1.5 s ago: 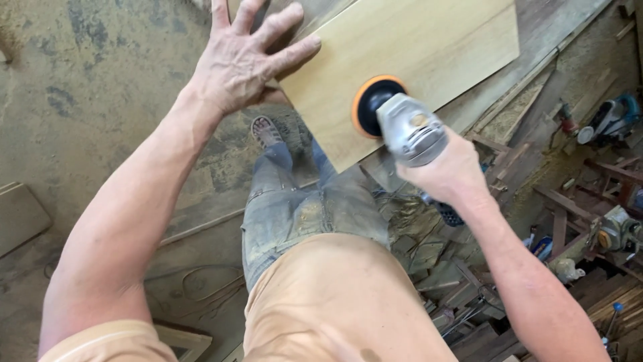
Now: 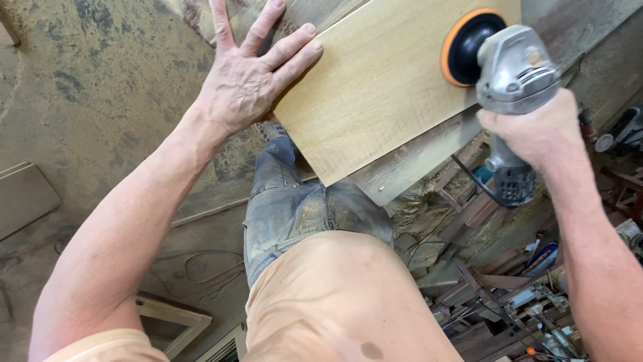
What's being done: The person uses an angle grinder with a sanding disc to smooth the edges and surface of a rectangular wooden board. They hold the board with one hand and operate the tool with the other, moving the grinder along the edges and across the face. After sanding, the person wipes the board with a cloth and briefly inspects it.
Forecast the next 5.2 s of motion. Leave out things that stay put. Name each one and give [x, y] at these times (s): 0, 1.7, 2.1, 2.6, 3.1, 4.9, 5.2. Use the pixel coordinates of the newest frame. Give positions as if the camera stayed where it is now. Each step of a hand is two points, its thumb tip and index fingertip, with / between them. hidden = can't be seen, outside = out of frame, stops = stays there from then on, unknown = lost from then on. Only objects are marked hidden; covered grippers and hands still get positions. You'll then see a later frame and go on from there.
angle grinder with orange sanding disc: [514, 106] [394, 181] [449, 162] [520, 134] [552, 109] [365, 205] [388, 187]
short pale wooden board: [397, 75] [393, 96] [391, 98] [392, 93] [387, 89] hidden [389, 98]
left hand: [290, 85]/[320, 43] [286, 108]/[315, 48] [278, 115]/[316, 45] [286, 98]/[317, 47] [293, 96]/[314, 48] unknown
right hand: [482, 122]/[500, 96] [374, 203]/[399, 180] [424, 180]/[441, 163] [490, 144]/[502, 122] [521, 116]/[532, 106] [358, 227]/[383, 204] [370, 210]/[404, 184]

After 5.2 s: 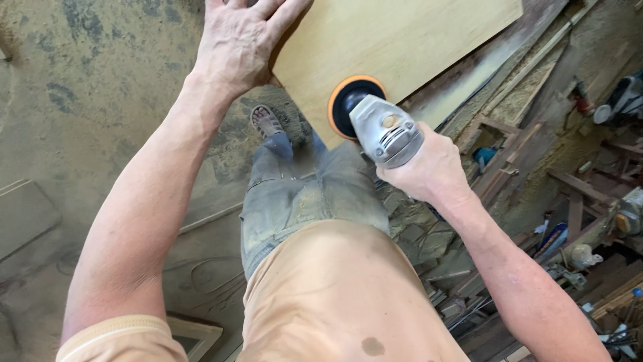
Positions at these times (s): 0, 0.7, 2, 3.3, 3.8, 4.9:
angle grinder with orange sanding disc: [394, 143] [535, 46] [369, 130] [379, 113] [390, 89] [505, 212]
short pale wooden board: [387, 45] [394, 22] [389, 31] [386, 24] [381, 16] [429, 74]
left hand: [283, 82]/outside [285, 56]/outside [296, 80]/outside [275, 76]/[270, 12] [271, 72]/[270, 4] [313, 151]/[330, 130]
right hand: [377, 166]/[409, 140] [502, 64]/[517, 45] [358, 157]/[387, 124] [365, 142]/[395, 111] [380, 121]/[408, 88] [515, 195]/[511, 196]

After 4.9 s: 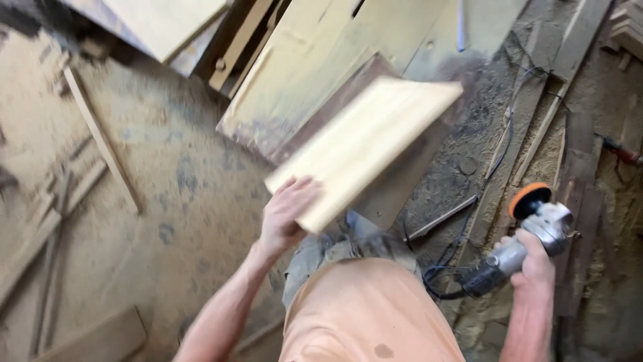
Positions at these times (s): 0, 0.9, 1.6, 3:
angle grinder with orange sanding disc: [517, 249] [626, 162] [638, 136] [567, 162]
short pale wooden board: [364, 149] [349, 117] stops
blue and white pen: [461, 24] [461, 24] hidden [296, 157]
left hand: [308, 207]/[313, 191] [539, 183]/[571, 148] [475, 24]/[467, 20] [307, 142]/[306, 135]
right hand: [516, 230]/[516, 234] [638, 156]/[626, 149] outside/[630, 123] [579, 146]/[563, 147]

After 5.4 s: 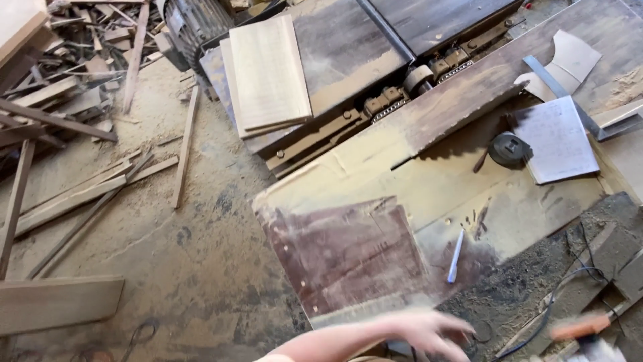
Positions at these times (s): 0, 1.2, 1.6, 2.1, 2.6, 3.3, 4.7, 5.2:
angle grinder with orange sanding disc: [595, 347] [430, 202] [438, 210] stops
long wooden board: [625, 161] [625, 161] [625, 161] [625, 161] [616, 147] outside outside [612, 334]
metal try square: [573, 106] [573, 106] [573, 106] [563, 87] [567, 103] [567, 103] [567, 103] hidden
left hand: [462, 357]/[473, 331] [446, 246]/[417, 217] [540, 217]/[536, 194] [578, 128]/[585, 123] [640, 179]/[613, 171] outside/[611, 172] [562, 269]/[573, 271] [524, 334]/[537, 330]
right hand: [526, 352]/[508, 337] [618, 271]/[609, 265] outside outside outside outside outside unknown

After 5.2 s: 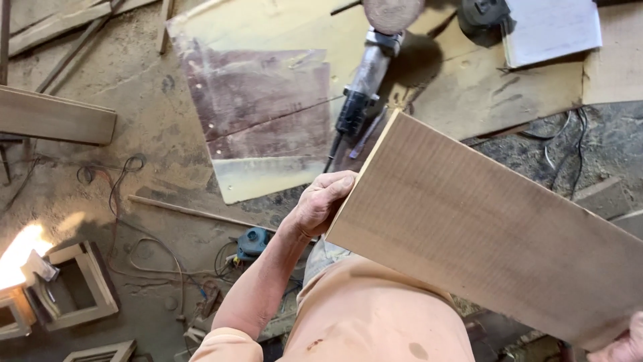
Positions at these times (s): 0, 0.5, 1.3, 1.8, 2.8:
angle grinder with orange sanding disc: [370, 70] [370, 70] [370, 70] [370, 70] [457, 128]
long wooden board: [482, 231] [455, 217] [371, 214] [362, 185] [322, 153]
left hand: [353, 181]/[369, 183] [291, 177]/[295, 192] [178, 209]/[196, 216] [221, 164]/[227, 154] [319, 257]/[339, 263]

